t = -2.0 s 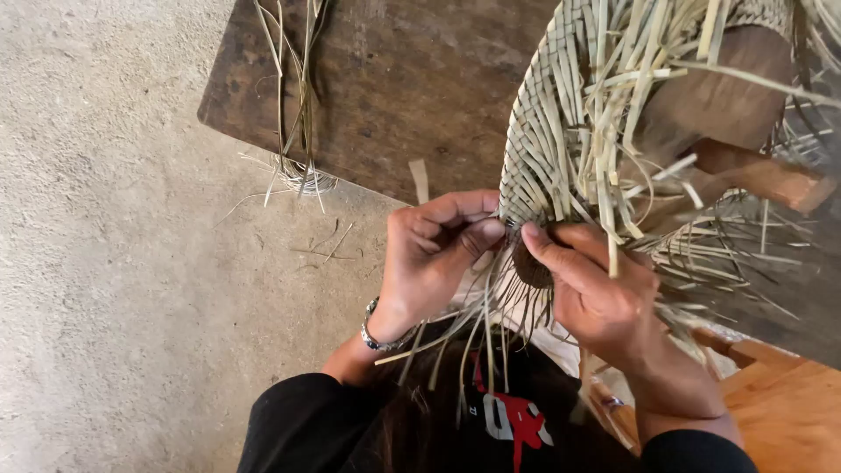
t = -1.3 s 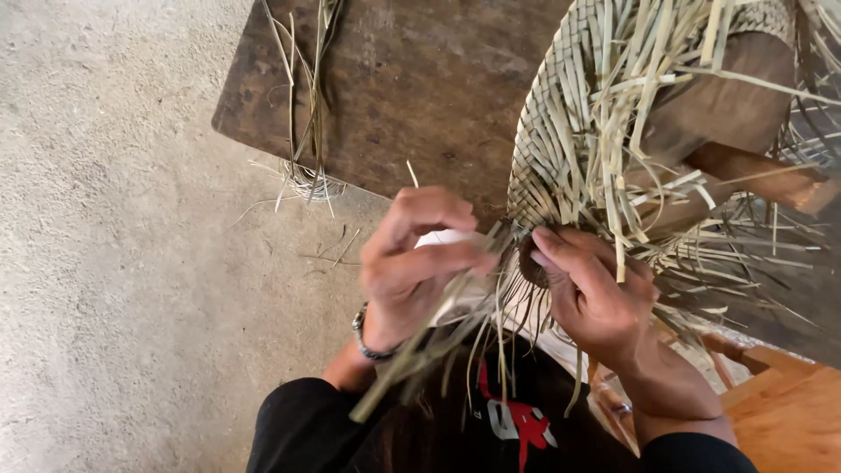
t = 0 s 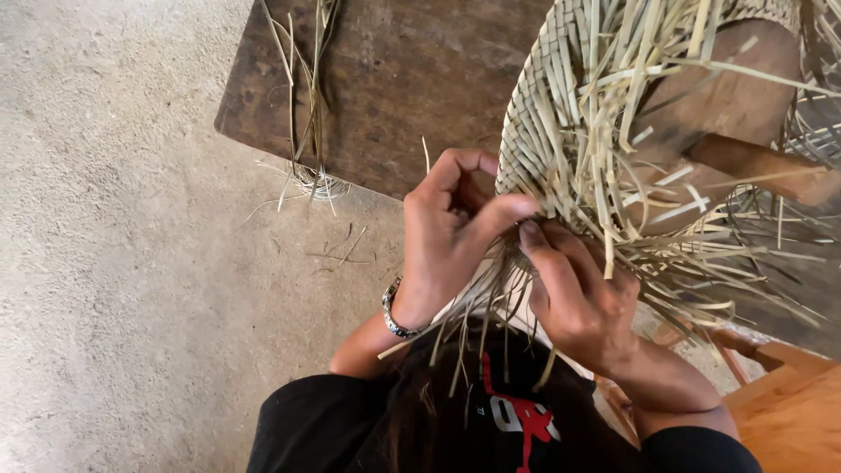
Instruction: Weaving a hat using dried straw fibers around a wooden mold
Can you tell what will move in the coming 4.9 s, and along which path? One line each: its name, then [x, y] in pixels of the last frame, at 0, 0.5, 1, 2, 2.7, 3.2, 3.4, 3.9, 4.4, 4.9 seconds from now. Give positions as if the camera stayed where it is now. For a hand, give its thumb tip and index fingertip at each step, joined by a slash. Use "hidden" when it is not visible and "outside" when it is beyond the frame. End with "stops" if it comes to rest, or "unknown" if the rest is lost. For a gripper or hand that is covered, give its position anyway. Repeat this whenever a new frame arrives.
small weaving pick with a magenta handle: hidden hidden hidden [538, 252] [537, 251] [536, 248] [530, 245] [526, 241] [526, 245] [535, 248]
left hand: [537, 205]/[503, 173] [517, 252]/[430, 147] [500, 216]/[378, 141] [499, 201]/[470, 156] [481, 198]/[461, 159] [499, 201]/[462, 157] [500, 197]/[454, 156] [493, 193]/[477, 189] [490, 191]/[488, 193] [476, 182]/[475, 199]
right hand: [532, 238]/[525, 234] [560, 253]/[534, 231] [595, 286]/[556, 256] [521, 237]/[532, 227] [522, 242]/[535, 239] [523, 237]/[530, 236] [522, 236]/[527, 237] [515, 235]/[527, 223] [515, 236]/[522, 232] [518, 238]/[526, 234]

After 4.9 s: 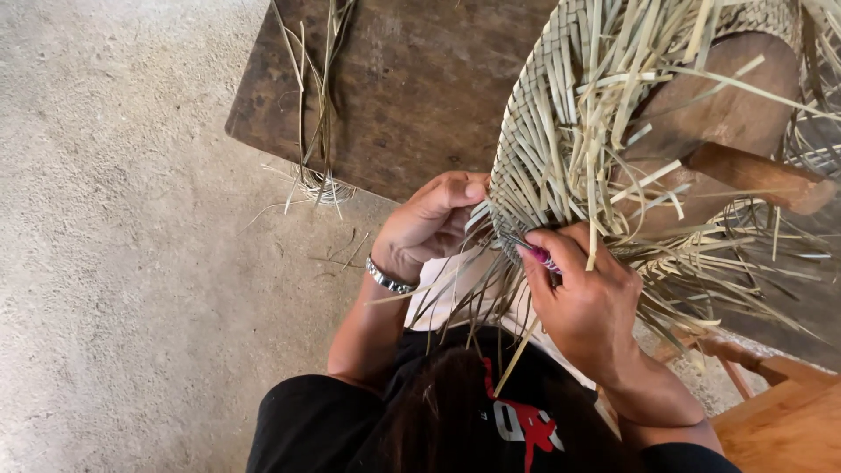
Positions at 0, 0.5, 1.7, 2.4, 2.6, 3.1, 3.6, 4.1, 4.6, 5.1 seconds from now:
partly woven straw hat on a wooden mold: [637, 121] [638, 121] [637, 124] [641, 141] [636, 146] [639, 93] [651, 96] [809, 147] [777, 130] [767, 129]
left hand: [482, 189]/[480, 206] [487, 195]/[485, 186] [495, 216]/[501, 197] [498, 235]/[487, 222] [468, 257]/[457, 259] unknown
right hand: [522, 244]/[531, 241] [519, 240]/[530, 237] [539, 272]/[541, 249] [547, 291]/[521, 258] [517, 320]/[505, 286] [512, 294]/[516, 236] [599, 299]/[610, 261] [670, 289]/[653, 277] [674, 257]/[647, 251] [646, 255]/[632, 246]

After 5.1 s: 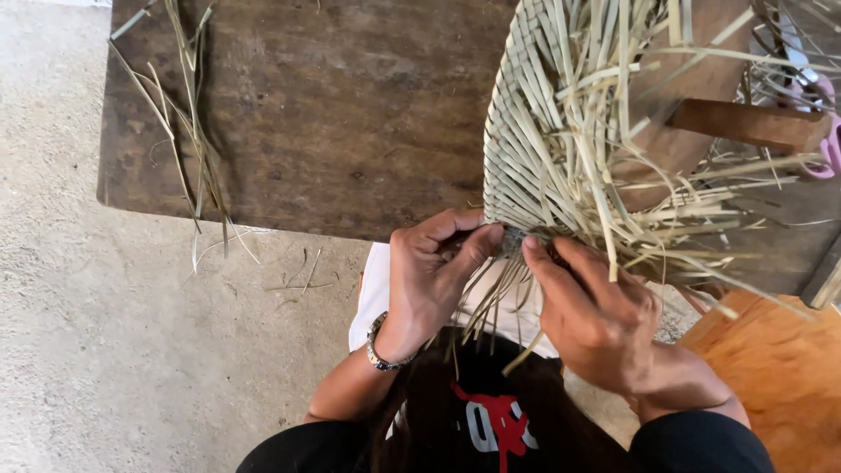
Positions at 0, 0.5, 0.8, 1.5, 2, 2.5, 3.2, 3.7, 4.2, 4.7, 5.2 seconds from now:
partly woven straw hat on a wooden mold: [620, 113] [591, 109] [584, 110] [591, 112] [594, 114] [592, 107] [591, 111] [597, 111] [606, 103] [644, 95] [629, 80]
left hand: [498, 234]/[501, 224] [487, 227]/[490, 220] [473, 232]/[483, 208] [461, 226]/[471, 209] [469, 226]/[480, 220] [442, 236]/[457, 232] [374, 388]/[383, 397] [432, 216]/[440, 212] [453, 202]/[417, 225] [466, 222]/[462, 231] [457, 207]/[453, 203]
right hand: [547, 252]/[530, 248] [534, 236]/[511, 237] [539, 242]/[509, 240] [534, 262]/[497, 239] [526, 246]/[501, 244] [516, 232]/[489, 239] [513, 236]/[490, 236] [506, 234]/[489, 232] [504, 237]/[491, 233] [530, 261]/[516, 222] [524, 272]/[511, 222]

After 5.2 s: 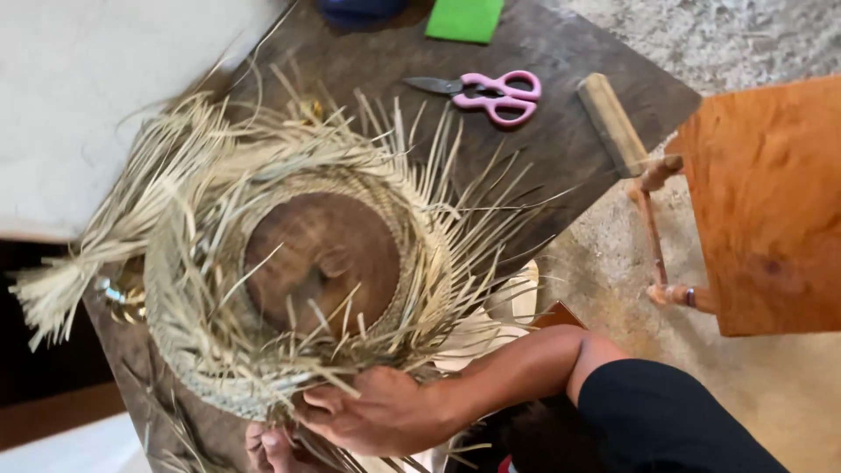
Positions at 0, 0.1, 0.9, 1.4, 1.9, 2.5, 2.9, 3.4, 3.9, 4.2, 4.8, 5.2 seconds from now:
partly woven straw hat on a wooden mold: [300, 263] [300, 264] [232, 353] [234, 357] [237, 351] [230, 352] [220, 357] [233, 339] [238, 312] [224, 327] [225, 344] [222, 342]
left hand: [276, 421]/[272, 421] [281, 407]/[269, 401] [250, 452]/[232, 438] [259, 453]/[262, 429] [260, 453]/[259, 432] [257, 445]/[261, 428] [248, 452]/[247, 438] [254, 462]/[248, 444] outside outside [253, 442]/[241, 430] [229, 453]/[203, 426]
right hand: [327, 428]/[295, 408] [335, 421]/[301, 410] [430, 408]/[427, 413] [305, 414]/[290, 425] [316, 407]/[296, 422] [292, 418]/[288, 425] [287, 424]/[278, 435] [298, 422]/[296, 424] [311, 417]/[272, 434] [300, 421]/[306, 421] [270, 437]/[274, 438] [277, 433]/[280, 436]

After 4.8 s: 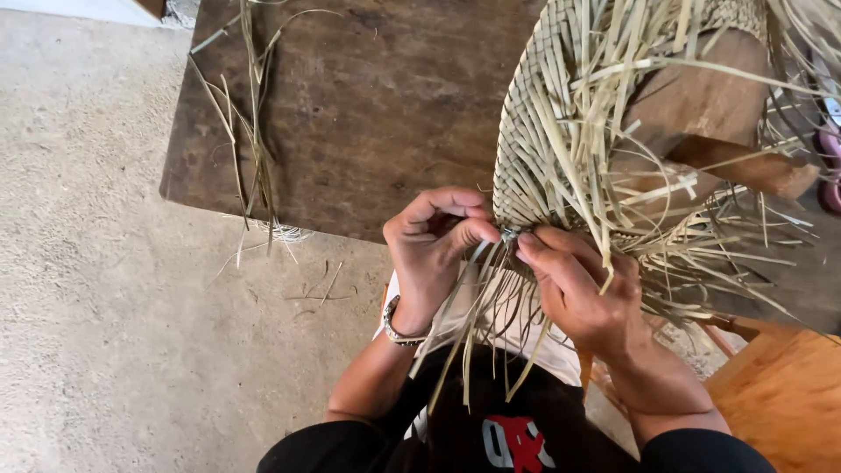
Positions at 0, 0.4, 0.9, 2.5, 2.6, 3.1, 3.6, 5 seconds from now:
partly woven straw hat on a wooden mold: [631, 129] [637, 123] [667, 118] [594, 146] [599, 143] [599, 137] [600, 135] [581, 140]
left hand: [503, 232]/[480, 202] [497, 222]/[458, 157] [513, 242]/[468, 148] [472, 228]/[447, 194] [472, 232]/[459, 198] [483, 238]/[475, 206] [493, 232]/[488, 209] [484, 244]/[476, 212]
right hand: [529, 249]/[521, 250] [530, 250]/[524, 253] [543, 274]/[534, 234] [766, 427]/[733, 383] [596, 345]/[578, 311] [545, 252]/[517, 243] [528, 240]/[515, 247] [513, 243]/[501, 239]

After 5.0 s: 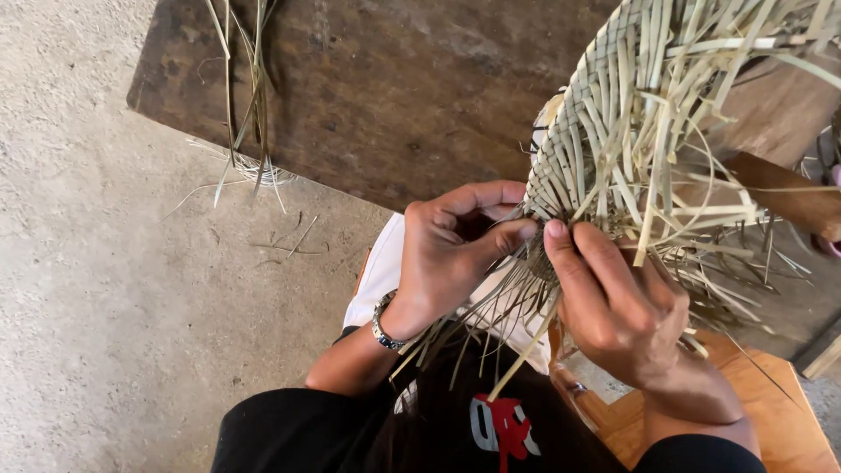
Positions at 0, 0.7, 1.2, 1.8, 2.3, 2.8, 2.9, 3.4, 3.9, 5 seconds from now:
partly woven straw hat on a wooden mold: [677, 131] [678, 135] [684, 131] [723, 138] [696, 138] stops
left hand: [533, 230]/[528, 192] [541, 234]/[529, 200] [527, 238]/[529, 205] [424, 371]/[433, 364] [494, 208]/[515, 206] [493, 207]/[515, 205] [492, 204]/[515, 205] [521, 208]/[518, 212] [534, 221]/[529, 205] [527, 207]/[507, 195]
right hand: [562, 233]/[550, 226] [557, 240]/[543, 233] [550, 238]/[546, 230] [557, 241]/[551, 234] [550, 234]/[550, 232] [553, 231]/[550, 229] [551, 232]/[550, 230] [543, 235]/[544, 240] [547, 245]/[545, 228] [562, 239]/[543, 212]

